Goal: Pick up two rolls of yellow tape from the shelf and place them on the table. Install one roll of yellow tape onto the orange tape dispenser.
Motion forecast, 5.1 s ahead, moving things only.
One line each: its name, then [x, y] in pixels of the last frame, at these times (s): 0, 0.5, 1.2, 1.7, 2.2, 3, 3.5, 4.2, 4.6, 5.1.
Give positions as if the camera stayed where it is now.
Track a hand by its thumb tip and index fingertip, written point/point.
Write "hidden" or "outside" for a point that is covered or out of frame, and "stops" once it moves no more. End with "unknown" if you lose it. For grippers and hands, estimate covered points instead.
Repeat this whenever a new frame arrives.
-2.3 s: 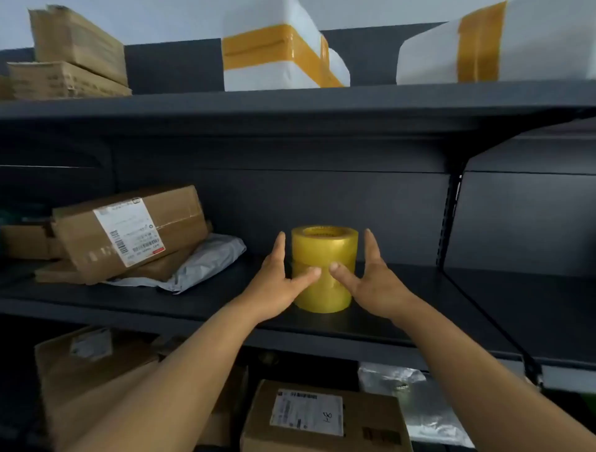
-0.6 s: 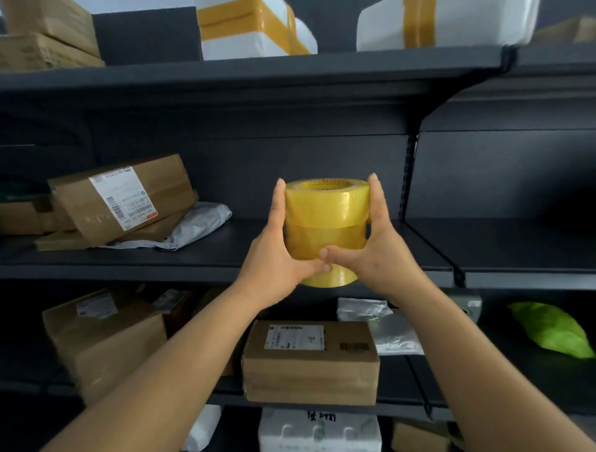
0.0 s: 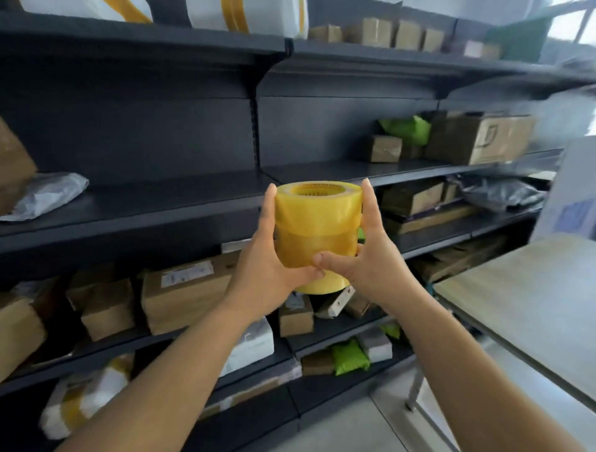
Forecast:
yellow tape roll: [319, 209] [595, 290] outside outside outside outside outside outside outside outside
stack of yellow tape rolls: [318, 261] [578, 354] outside outside outside outside outside outside outside outside
left hand: [328, 270]/[271, 180] outside/[533, 245] outside outside outside outside outside outside outside/[593, 299] outside
right hand: [308, 256]/[366, 174] [574, 346]/outside outside outside outside outside outside outside outside outside

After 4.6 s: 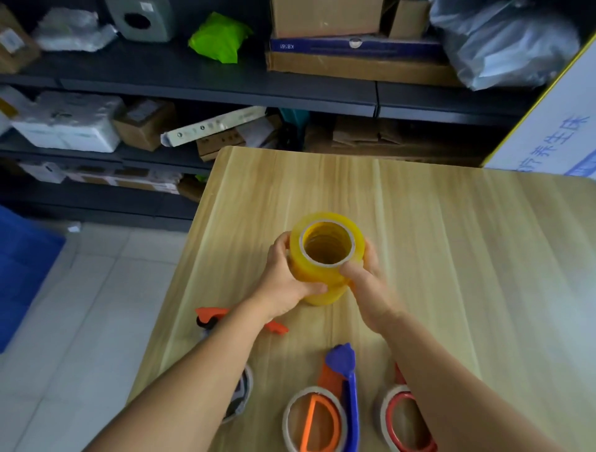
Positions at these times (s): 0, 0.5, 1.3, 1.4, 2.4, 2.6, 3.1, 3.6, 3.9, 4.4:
stack of yellow tape rolls: [325, 285] [315, 292] stops
orange and gray tape dispenser: [223, 331] [223, 331] [223, 331] [235, 353] [285, 348] [293, 355] [305, 360] [288, 348] [283, 347] [298, 353]
empty whitish tape core: [239, 390] [239, 390] [239, 390] [226, 388] [257, 374] [263, 384] [277, 387] [255, 376] [252, 375] [261, 368]
left hand: [333, 291]/[298, 235] [316, 306]/[265, 244] [203, 435]/[198, 375] [202, 424]/[203, 375] [238, 387]/[242, 353] [248, 395]/[245, 354] [263, 416]/[255, 374] [256, 418]/[246, 384] [250, 405]/[230, 381] [250, 394]/[252, 361]
right hand: [334, 271]/[339, 235] [320, 287]/[365, 244] outside/[224, 386] outside/[221, 401] [236, 415]/[265, 355] [242, 426]/[270, 351] [289, 403]/[285, 365] [263, 393]/[274, 357] [261, 386]/[267, 352] [240, 385]/[270, 340]

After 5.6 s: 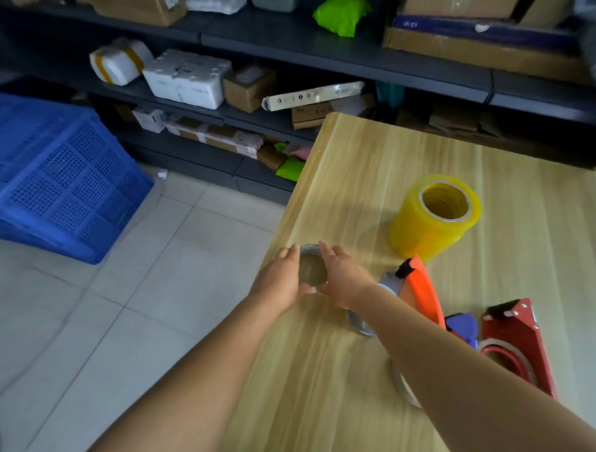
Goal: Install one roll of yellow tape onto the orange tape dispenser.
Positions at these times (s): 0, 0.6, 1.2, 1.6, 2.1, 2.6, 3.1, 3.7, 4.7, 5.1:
yellow tape roll: [443, 204] [443, 204] [445, 198] [445, 187] [398, 239] [410, 235] [398, 251] [405, 267] [388, 314] [383, 308]
left hand: [312, 283]/[296, 239] [376, 241]/[375, 185] [422, 218]/[435, 199] [431, 211]/[415, 157] [383, 249]/[352, 209] [413, 267]/[410, 203] [410, 251]/[413, 225] [404, 235]/[396, 243] [349, 276]/[381, 268] [363, 275]/[369, 267]
right hand: [316, 286]/[321, 236] [385, 245]/[405, 185] [438, 221]/[433, 206] [429, 238]/[432, 221] [387, 288]/[389, 273] [407, 244]/[399, 233] [404, 272]/[393, 228] [415, 262]/[410, 240] [409, 291]/[413, 270] [403, 273]/[402, 268]

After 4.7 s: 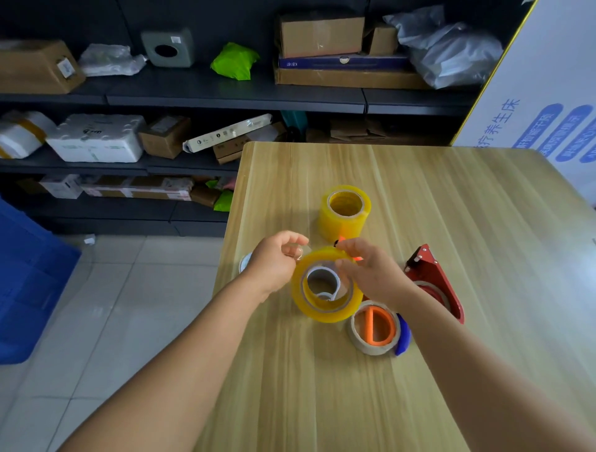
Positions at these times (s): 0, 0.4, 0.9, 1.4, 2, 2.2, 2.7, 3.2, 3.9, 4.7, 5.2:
yellow tape roll: [327, 284] [325, 283] [320, 279] [326, 280] [334, 280] [333, 283] [343, 309] [344, 317] [357, 325] [355, 311] [350, 308]
orange and gray tape dispenser: [333, 275] [333, 275] [333, 275] [333, 275] [346, 260] [342, 265] [336, 286] [337, 291] [345, 304] [342, 303] [335, 304]
left hand: [287, 262]/[309, 247] [300, 260]/[304, 253] [304, 253]/[304, 263] [313, 257]/[305, 274] [298, 290]/[305, 270] [293, 299]/[303, 275] [310, 337]/[316, 326] [320, 317]/[316, 322] [334, 278]/[331, 282] [346, 260]/[335, 264] [344, 260]/[330, 265]
right hand: [334, 257]/[334, 243] [330, 249]/[330, 247] [311, 306]/[322, 237] [329, 310]/[325, 240] [314, 292]/[317, 259] [321, 300]/[317, 269] [340, 333]/[334, 303] [338, 342]/[343, 318] [366, 339]/[356, 319] [342, 326]/[354, 294] [340, 330]/[348, 293]

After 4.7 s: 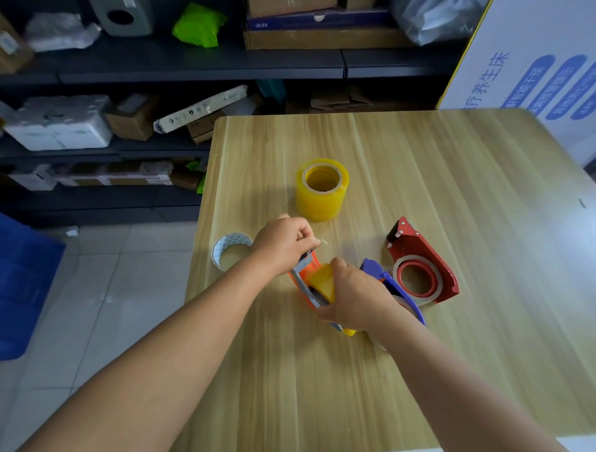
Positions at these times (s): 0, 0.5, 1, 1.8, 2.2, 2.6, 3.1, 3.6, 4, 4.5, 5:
yellow tape roll: [331, 291] [325, 289] [324, 282] [325, 282] [325, 282] [327, 274] [325, 279] [317, 275] [316, 277] [324, 254] [327, 250]
orange and gray tape dispenser: [317, 284] [309, 285] [305, 280] [308, 276] [305, 272] [307, 262] [308, 269] [307, 271] [303, 273] [301, 246] [306, 243]
left hand: [320, 239]/[308, 244] [317, 239]/[304, 245] [305, 233]/[296, 241] [302, 229]/[293, 236] [290, 218]/[287, 225] [288, 225]/[285, 233] [305, 229]/[292, 251] [303, 235]/[292, 245] [296, 237]/[284, 253] [273, 186]/[271, 208] [272, 156]/[268, 180]
right hand: [317, 307]/[329, 273] [315, 312]/[324, 273] [307, 295]/[325, 262] [313, 304]/[332, 265] [313, 302]/[329, 267] [319, 291]/[335, 260] [318, 296]/[333, 264] [306, 287]/[319, 239] [310, 289]/[322, 257] [312, 273]/[330, 231] [316, 258]/[337, 235]

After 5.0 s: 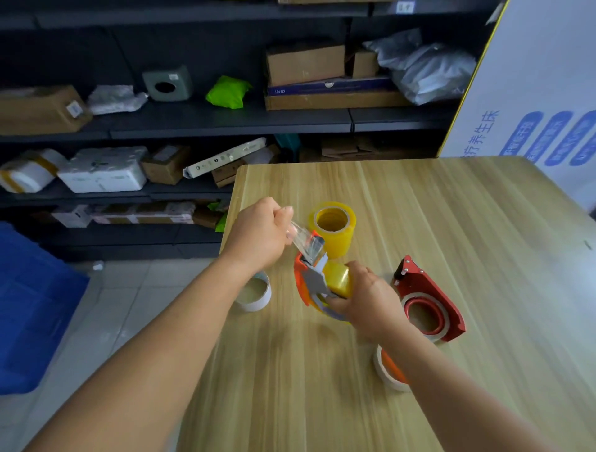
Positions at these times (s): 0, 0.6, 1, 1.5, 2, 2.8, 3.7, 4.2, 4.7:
yellow tape roll: [335, 284] [336, 296] [336, 305] [349, 294] [355, 287] [353, 283] [349, 262] [339, 270] [300, 323]
orange and gray tape dispenser: [316, 277] [316, 281] [323, 277] [331, 280] [338, 273] [334, 265] [330, 240] [317, 250] [277, 314]
left hand: [287, 202]/[284, 222] [287, 198]/[292, 203] [303, 194]/[311, 209] [303, 169]/[300, 188] [268, 152]/[275, 170] [261, 214]/[262, 224] [272, 252]/[288, 248] [296, 310]/[301, 267] [293, 391]/[281, 329]
right hand: [325, 291]/[344, 271] [316, 304]/[334, 270] [306, 285]/[333, 268] [344, 297]/[347, 267] [351, 302]/[361, 278] [353, 300]/[355, 266] [340, 266]/[344, 244] [329, 257]/[330, 247] [302, 292]/[296, 288]

